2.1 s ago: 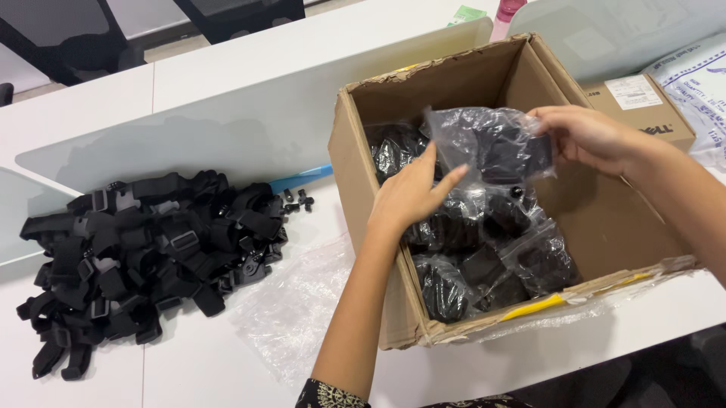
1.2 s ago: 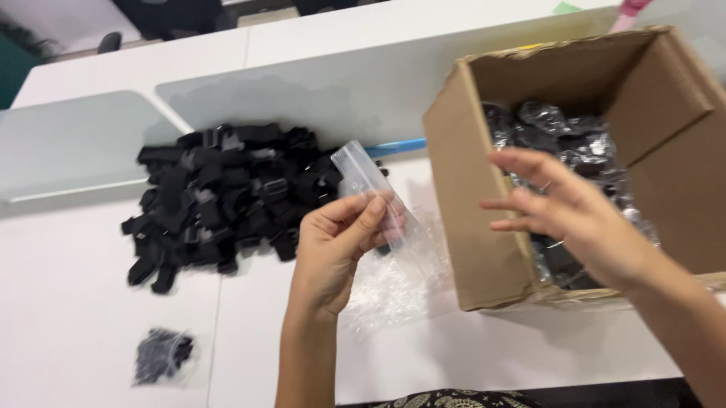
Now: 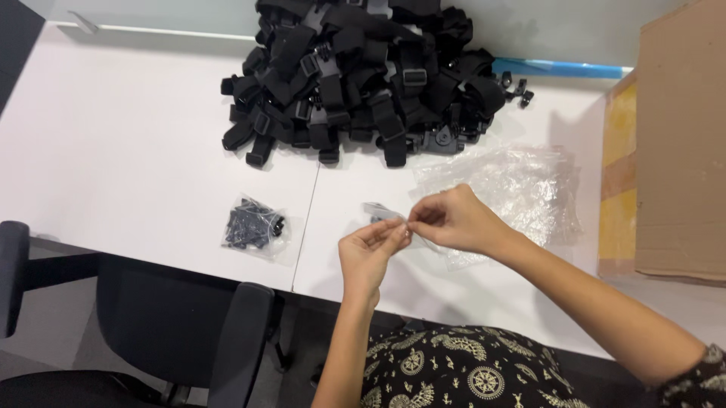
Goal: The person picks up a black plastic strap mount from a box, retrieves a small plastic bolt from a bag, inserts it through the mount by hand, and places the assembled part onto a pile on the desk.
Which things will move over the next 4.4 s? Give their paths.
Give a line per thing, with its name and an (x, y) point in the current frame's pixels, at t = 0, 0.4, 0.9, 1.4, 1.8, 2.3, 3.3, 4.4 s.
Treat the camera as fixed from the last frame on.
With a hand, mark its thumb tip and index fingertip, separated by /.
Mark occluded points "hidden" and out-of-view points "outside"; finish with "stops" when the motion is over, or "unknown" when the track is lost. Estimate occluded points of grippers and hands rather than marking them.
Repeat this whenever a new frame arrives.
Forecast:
clear zip bag: (388, 221) (392, 231) (368, 223) (381, 226) (382, 237) (354, 252) (288, 272) (288, 272)
black strap mount: (383, 222) (398, 232) (385, 226) (388, 228) (390, 234) (383, 238) (386, 253) (369, 283)
black thumb bolt: hidden hidden hidden hidden hidden hidden (412, 238) (367, 248)
left hand: (402, 228)/(401, 220) (377, 232)/(371, 226) (377, 232)/(373, 227) (366, 227)/(368, 221) (356, 236)/(379, 241) (342, 247)/(348, 247) (401, 268)/(362, 231) (366, 263)/(358, 244)
right hand: (414, 226)/(411, 223) (417, 208)/(420, 201) (401, 236)/(391, 230) (402, 226)/(396, 213) (395, 247)/(385, 226) (397, 247)/(394, 227) (421, 239)/(413, 218) (373, 244)/(362, 236)

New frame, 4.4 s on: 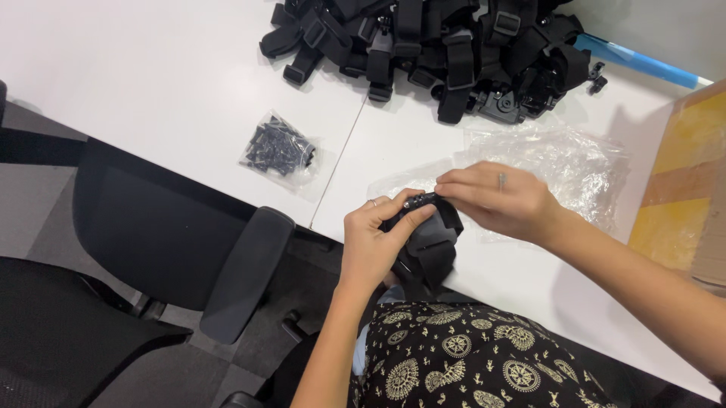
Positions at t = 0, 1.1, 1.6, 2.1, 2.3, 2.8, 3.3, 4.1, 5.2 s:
black strap mount: (429, 236) (412, 224) (406, 221) (411, 224) (413, 225) (414, 227) (407, 229) (400, 229) (353, 236)
black thumb bolt: (437, 198) (441, 194) (433, 187) (439, 192) (443, 194) (442, 195) (431, 198) (428, 197) (351, 173)
left hand: (429, 215)/(423, 193) (423, 212)/(417, 188) (413, 210)/(408, 186) (419, 213)/(414, 188) (424, 216)/(418, 189) (421, 215)/(416, 190) (415, 218)/(409, 195) (407, 218)/(400, 194) (349, 231)/(336, 210)
right hand: (447, 196)/(441, 183) (448, 179)/(433, 183) (455, 181)/(451, 173) (463, 198)/(453, 176) (453, 159)/(442, 193) (449, 209)/(453, 197) (444, 194)/(437, 192) (453, 199)/(439, 181) (367, 176)/(365, 170)

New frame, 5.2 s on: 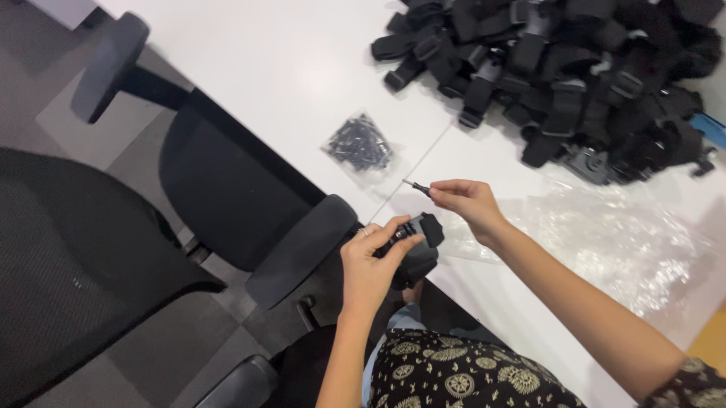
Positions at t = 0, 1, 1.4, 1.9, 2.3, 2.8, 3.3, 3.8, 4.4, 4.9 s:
clear zip bag: (456, 232) (456, 232) (456, 232) (456, 232) (456, 232) (456, 232) (456, 232) (456, 232) (456, 232) (525, 223)
black strap mount: (417, 246) (380, 242) (430, 244) (533, 257) (615, 265) (627, 234) (613, 177) (532, 90) (478, 34) (510, 13)
left hand: (415, 240)/(407, 217) (380, 236)/(369, 214) (420, 230)/(412, 206) (511, 268)/(499, 248) (572, 278)/(556, 258) (609, 237)/(591, 229) (562, 157)/(563, 150) (496, 101)/(485, 91) (462, 46)/(432, 44) (465, 193)/(450, 178)
right hand: (434, 193)/(432, 188) (390, 185)/(382, 171) (449, 231)/(442, 234) (551, 236)/(555, 219) (627, 235)/(625, 223) (664, 251)/(598, 225) (612, 184)/(605, 174) (543, 133)/(572, 99) (535, 235)/(547, 203) (481, 263)/(480, 230)

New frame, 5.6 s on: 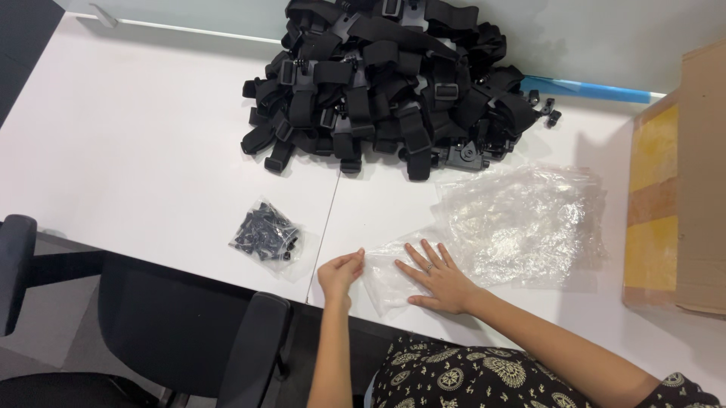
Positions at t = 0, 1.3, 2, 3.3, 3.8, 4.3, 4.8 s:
clear zip bag: (403, 272) (397, 265) (399, 264) (419, 224) (506, 233) (504, 225) (504, 225)
left hand: (362, 252)/(360, 258) (359, 279)/(351, 269) (389, 264)/(368, 240) (415, 263)/(411, 256) (481, 251)/(473, 233) (473, 256)/(464, 247) (613, 246)/(616, 228)
right hand: (407, 300)/(397, 262) (399, 294)/(392, 257) (397, 276)/(392, 242) (448, 241)/(438, 223) (542, 256)/(554, 224) (528, 254)/(539, 225) (641, 305)/(638, 263)

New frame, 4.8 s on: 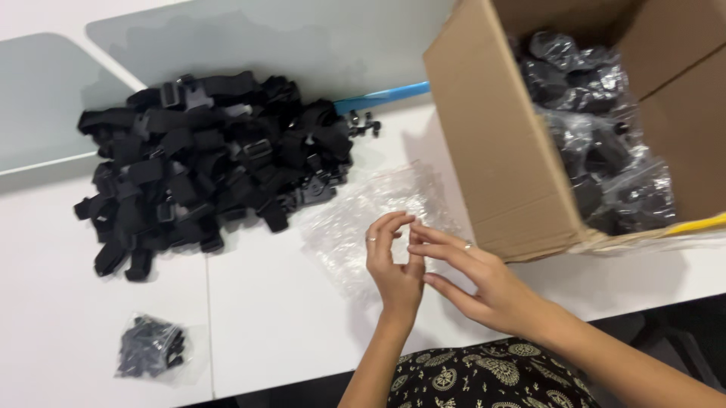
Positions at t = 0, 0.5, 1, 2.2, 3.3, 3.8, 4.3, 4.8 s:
clear zip bag: (579, 142) (579, 142) (579, 142) (580, 136) (624, 132) (597, 148) (390, 290) (330, 318)
black strap mount: (590, 150) (590, 150) (590, 150) (590, 150) (631, 135) (585, 161) (391, 296) (334, 328)
left hand: (416, 235)/(410, 220) (632, 142)/(625, 119) (568, 143)/(589, 89) (561, 142)/(578, 102) (635, 93)/(635, 77) (573, 158)/(560, 158) (370, 282)/(372, 282) (326, 308)/(326, 308)
right hand: (431, 282)/(413, 251) (686, 158)/(664, 130) (621, 149)/(599, 105) (579, 149)/(570, 129) (630, 118)/(616, 110) (649, 136)/(620, 127) (396, 283)/(386, 279) (335, 317)/(335, 308)

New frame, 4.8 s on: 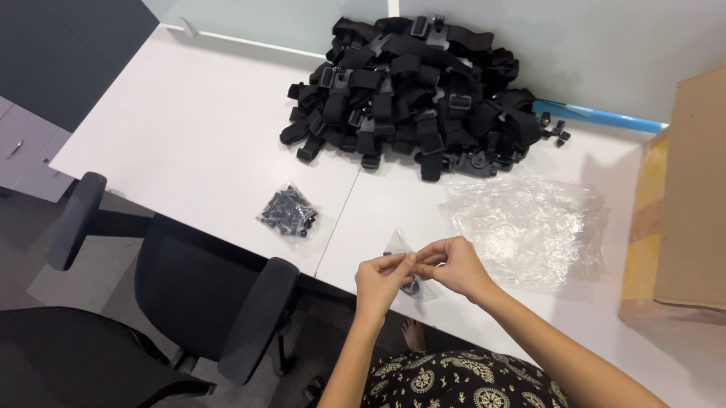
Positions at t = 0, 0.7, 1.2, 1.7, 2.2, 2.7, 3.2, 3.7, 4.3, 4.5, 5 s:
clear zip bag: (408, 267) (403, 266) (408, 265) (407, 262) (407, 260) (413, 262) (414, 256) (414, 261) (395, 251) (390, 253) (402, 255)
black strap mount: (408, 277) (408, 278) (410, 276) (409, 270) (407, 268) (410, 265) (413, 263) (410, 265) (396, 250) (401, 238) (461, 211)
left hand: (412, 255)/(408, 258) (403, 259)/(405, 257) (409, 264)/(408, 258) (408, 259)/(407, 254) (410, 262)/(408, 253) (386, 256)/(380, 250) (403, 259)/(400, 250) (381, 253)/(383, 252) (379, 252)/(386, 258) (364, 256)/(370, 264) (364, 259)/(370, 268)
right hand: (414, 268)/(416, 262) (414, 262)/(414, 257) (412, 268)/(419, 258) (415, 262)/(424, 258) (419, 261)/(430, 255) (441, 251)/(449, 246) (413, 277)/(406, 259) (415, 269)/(413, 259) (418, 255)/(413, 243) (435, 234)/(431, 224) (483, 196)/(484, 184)

